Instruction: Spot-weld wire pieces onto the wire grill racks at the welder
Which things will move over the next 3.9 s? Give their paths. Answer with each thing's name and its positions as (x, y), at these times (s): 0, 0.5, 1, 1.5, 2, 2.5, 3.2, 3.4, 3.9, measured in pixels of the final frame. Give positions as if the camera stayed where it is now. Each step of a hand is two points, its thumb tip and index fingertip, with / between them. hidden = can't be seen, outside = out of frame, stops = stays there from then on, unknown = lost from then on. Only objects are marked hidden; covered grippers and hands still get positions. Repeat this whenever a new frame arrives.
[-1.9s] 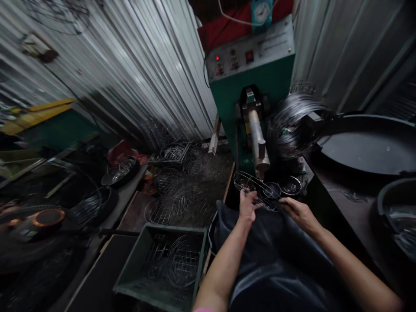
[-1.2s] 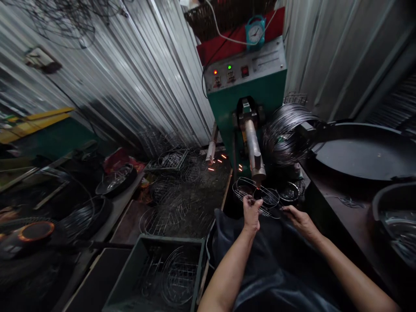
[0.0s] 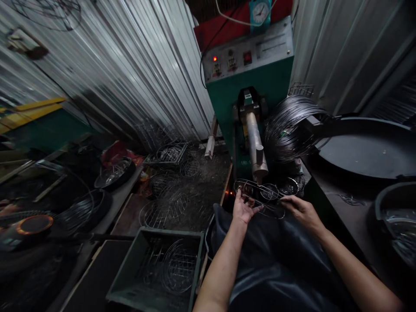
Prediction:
round wire grill rack: (260, 198) (269, 206) (264, 207) (261, 208) (256, 204) (260, 197) stops
left hand: (239, 191)/(246, 195) (268, 207)/(254, 192) (261, 204)/(251, 194) (254, 200)/(247, 195) (256, 201)/(246, 193) (265, 200)/(252, 190) (251, 195)/(245, 191) (248, 192)/(243, 192) (246, 188)/(245, 192)
right hand: (283, 205)/(281, 202) (267, 196)/(270, 197) (279, 214)/(277, 212) (273, 210)/(267, 207) (274, 211)/(272, 209) (283, 211)/(280, 208) (277, 205)/(276, 201) (274, 200)/(273, 199) (268, 191)/(268, 192)

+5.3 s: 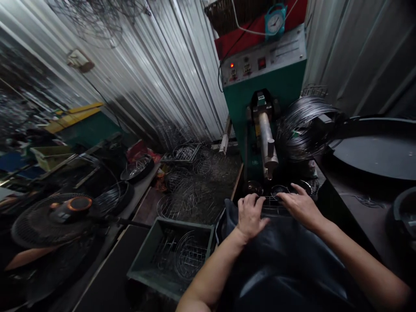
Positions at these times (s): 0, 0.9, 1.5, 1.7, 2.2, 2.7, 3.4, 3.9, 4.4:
round wire grill rack: (272, 205) (271, 225) (273, 220) (266, 218) (275, 221) (275, 210) (275, 193) (276, 192) (276, 190)
left hand: (270, 221)/(266, 201) (268, 233)/(267, 223) (266, 219)/(264, 208) (256, 198)/(257, 193) (270, 215)/(266, 214) (270, 218)/(269, 201) (266, 193)/(266, 180) (263, 191)/(267, 179) (282, 206)/(266, 196)
right hand: (283, 200)/(277, 199) (279, 218)/(271, 219) (284, 215)/(279, 213) (286, 211)/(281, 208) (286, 213)/(280, 211) (282, 202)/(277, 200) (279, 181)/(276, 179) (278, 181)/(275, 179) (309, 199)/(310, 191)

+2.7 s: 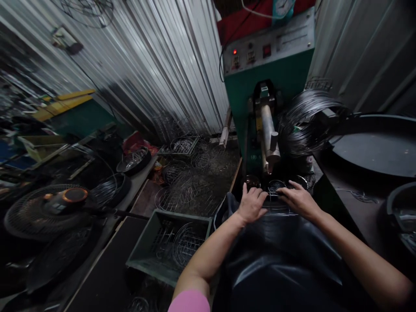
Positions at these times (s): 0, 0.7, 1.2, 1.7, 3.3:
round wire grill rack: (274, 204) (275, 187) (276, 186) (275, 184) (260, 230)
left hand: (269, 211)/(268, 194) (265, 187)/(266, 174) (263, 185)/(267, 173) (281, 200)/(265, 190) (232, 228)/(231, 227)
right hand: (281, 195)/(276, 193) (280, 175)/(276, 173) (278, 175)/(275, 173) (308, 193)/(309, 185) (288, 235)/(290, 238)

